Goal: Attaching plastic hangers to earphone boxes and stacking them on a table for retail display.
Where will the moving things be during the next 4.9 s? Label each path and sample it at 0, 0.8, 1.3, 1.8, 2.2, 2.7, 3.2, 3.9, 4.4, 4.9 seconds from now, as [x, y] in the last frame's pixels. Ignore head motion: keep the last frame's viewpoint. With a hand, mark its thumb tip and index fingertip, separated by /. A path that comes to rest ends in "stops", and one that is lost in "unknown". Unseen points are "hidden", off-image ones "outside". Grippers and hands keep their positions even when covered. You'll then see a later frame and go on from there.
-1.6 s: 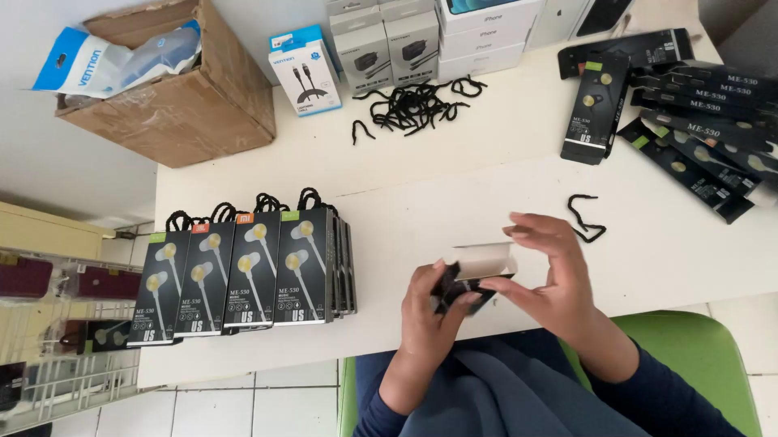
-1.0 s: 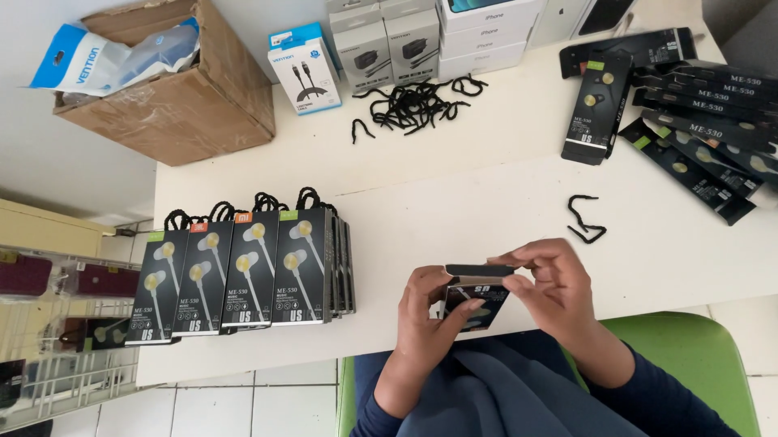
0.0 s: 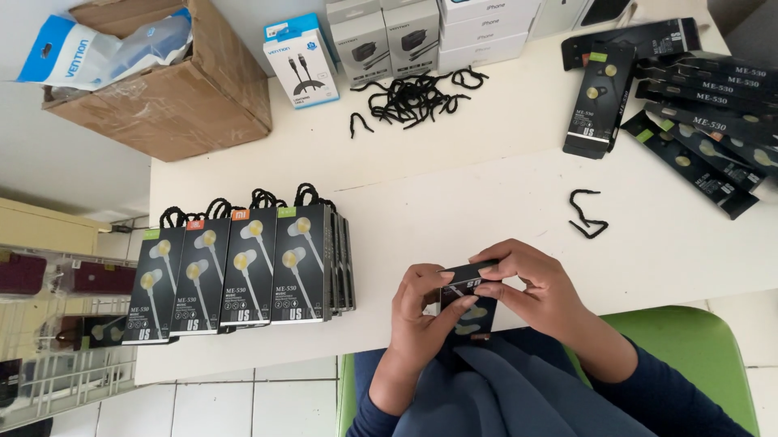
black earphone box with orange logo: [468, 301] [465, 256] [498, 248] [508, 254] [502, 270] [475, 279] [469, 275] [457, 274] [456, 277] [454, 282]
short black hanger cord: [591, 231] [591, 231] [579, 226] [584, 219] [544, 255] [498, 262] [493, 289] [475, 297] [474, 296] [479, 284]
left hand: [469, 300]/[449, 279] [489, 282]/[498, 266] [529, 262]/[519, 226] [530, 278]/[531, 249] [520, 298]/[517, 272] [489, 297]/[476, 261] [476, 298]/[468, 257] [464, 295]/[462, 270] [458, 281]/[456, 280] [474, 295]/[446, 265]
right hand: [487, 286]/[486, 282] [494, 286]/[499, 275] [581, 245]/[570, 235] [587, 223]/[574, 219] [542, 239]/[537, 234] [507, 267]/[516, 263] [494, 272]/[503, 266] [482, 273]/[474, 257] [480, 266]/[471, 263] [485, 290]/[483, 278]

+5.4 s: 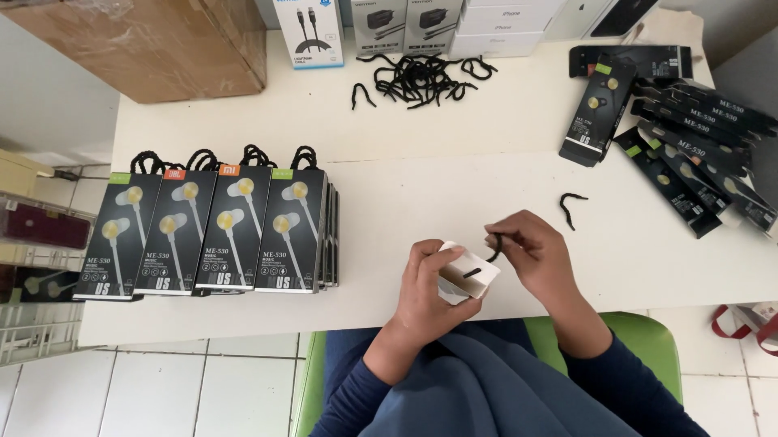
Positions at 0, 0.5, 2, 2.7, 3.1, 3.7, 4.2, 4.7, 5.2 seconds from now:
black earphone box with orange logo: [464, 274] [466, 276] [460, 271] [464, 280] [439, 264] [444, 274] [445, 280] stops
short black hanger cord: [497, 248] [493, 243] [459, 267] [470, 241] [438, 232] [445, 236] [447, 244] [446, 270] [438, 213]
left hand: [473, 284]/[458, 249] [476, 287]/[458, 247] [449, 267]/[440, 270] [485, 308]/[445, 252] [461, 283]/[423, 261] [460, 278]/[425, 271] [426, 284]/[422, 273] [433, 289]/[422, 282] [429, 246]/[399, 211]
right hand: [492, 239]/[489, 230] [473, 244]/[479, 231] [469, 261]/[470, 254] [478, 235]/[478, 233] [467, 268]/[471, 233] [465, 274]/[474, 259] [464, 277]/[473, 269] [452, 284]/[463, 278] [451, 262]/[457, 223]

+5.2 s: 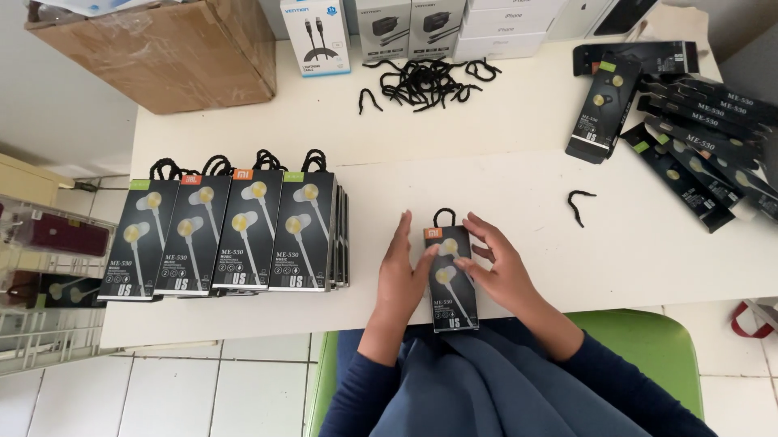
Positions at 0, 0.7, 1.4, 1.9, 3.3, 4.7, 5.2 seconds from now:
black earphone box with orange logo: [451, 278] [448, 268] [446, 270] [445, 268] [435, 254] [435, 246] [434, 245]
short black hanger cord: [445, 211] [435, 209] [433, 212] [435, 210] [446, 196] [443, 189] [443, 188]
left hand: [436, 244]/[407, 210] [481, 324]/[434, 254] [480, 327]/[424, 251] [472, 332]/[433, 254] [430, 294]/[412, 262] [444, 294]/[417, 249] [445, 294]/[418, 250]
right hand: [459, 259]/[464, 221] [448, 240]/[461, 221] [434, 270]/[458, 220] [451, 216]/[460, 218] [424, 261]/[433, 219] [434, 227]/[454, 191] [431, 283]/[451, 225]

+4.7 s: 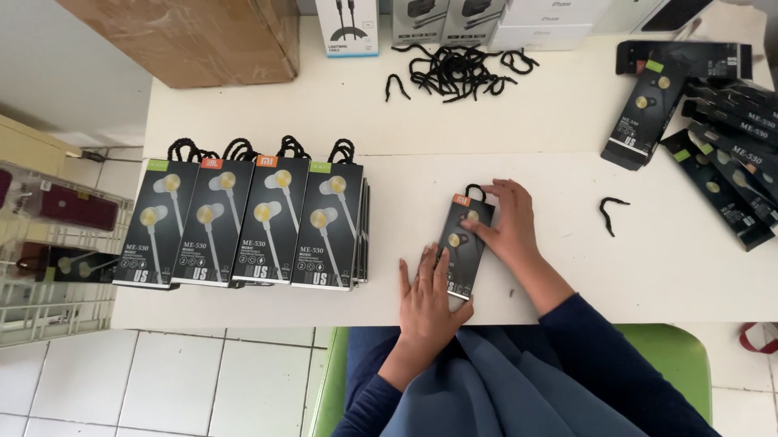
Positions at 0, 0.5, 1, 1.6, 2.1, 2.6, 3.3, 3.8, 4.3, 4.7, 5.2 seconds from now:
black earphone box with orange logo: [462, 246] [462, 245] [460, 245] [467, 247] [466, 242] [471, 252] [484, 259] [481, 259] [380, 230] [210, 206] [183, 206]
short black hanger cord: [475, 187] [476, 186] [472, 185] [482, 188] [482, 183] [526, 223] [533, 225] [530, 223] [428, 149] [231, 117] [197, 128]
left hand: [469, 297]/[445, 250] [470, 297]/[446, 250] [472, 295]/[447, 250] [477, 307]/[453, 257] [472, 301]/[451, 259] [470, 296]/[445, 258] [468, 309]/[459, 267] [461, 312]/[446, 283] [348, 320]/[296, 316] [184, 281]/[111, 293] [153, 261]/[91, 271]
right hand: [461, 226]/[485, 190] [456, 285]/[481, 226] [481, 208]/[503, 182] [460, 261]/[486, 205] [487, 192]/[499, 187] [502, 228]/[515, 209] [532, 238]/[541, 239] [521, 246]/[524, 236] [404, 195]/[404, 182] [184, 169]/[180, 149] [143, 164]/[147, 146]

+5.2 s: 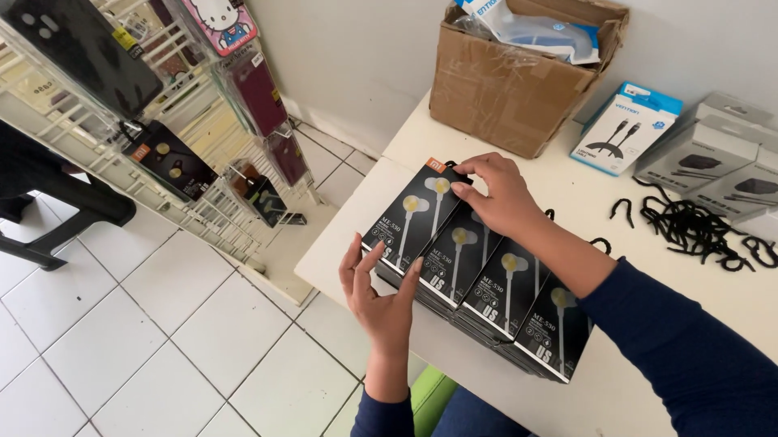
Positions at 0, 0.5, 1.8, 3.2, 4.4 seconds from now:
black earphone box with orange logo: [415, 218] [416, 221] [368, 182] stops
short black hanger cord: [451, 164] [450, 167] [473, 181] stops
flat black earphone box with green label: outside outside outside outside [665, 379]
left hand: [421, 261]/[380, 244] [423, 260]/[385, 246] [684, 435]/[710, 408] outside outside/[683, 407]
right hand: [454, 183]/[456, 169] [449, 190]/[453, 174] [678, 427]/[684, 429] outside [709, 426]/[703, 397]

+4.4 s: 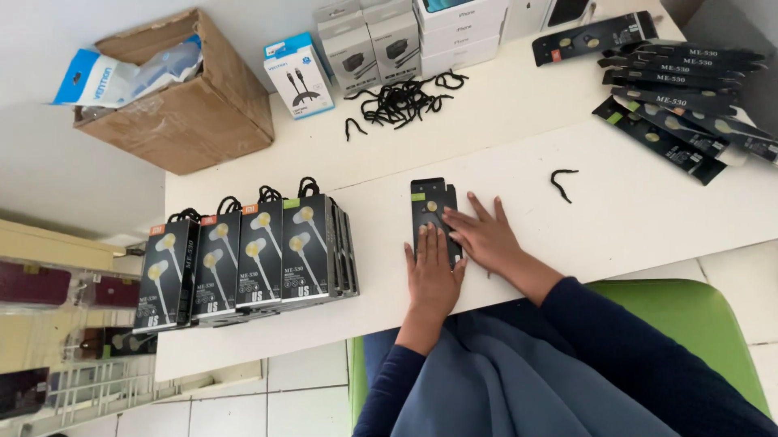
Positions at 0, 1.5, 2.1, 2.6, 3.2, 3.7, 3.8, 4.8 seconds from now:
flat black earphone box with green label: [435, 221] [443, 239] [437, 242] [433, 239] [433, 240] [430, 237] [430, 236] [425, 229]
left hand: [467, 261]/[441, 233] [464, 266]/[443, 228] [473, 275]/[431, 237] [473, 275]/[431, 238] [462, 281]/[429, 234] [430, 260]/[416, 236] [445, 261]/[420, 232] [455, 261]/[422, 234]
right hand: [449, 235]/[444, 217] [461, 202]/[459, 185] [437, 256]/[445, 211] [434, 217]/[455, 186] [442, 203]/[441, 193] [435, 242]/[437, 202] [434, 243]/[436, 202] [428, 182]/[445, 160]

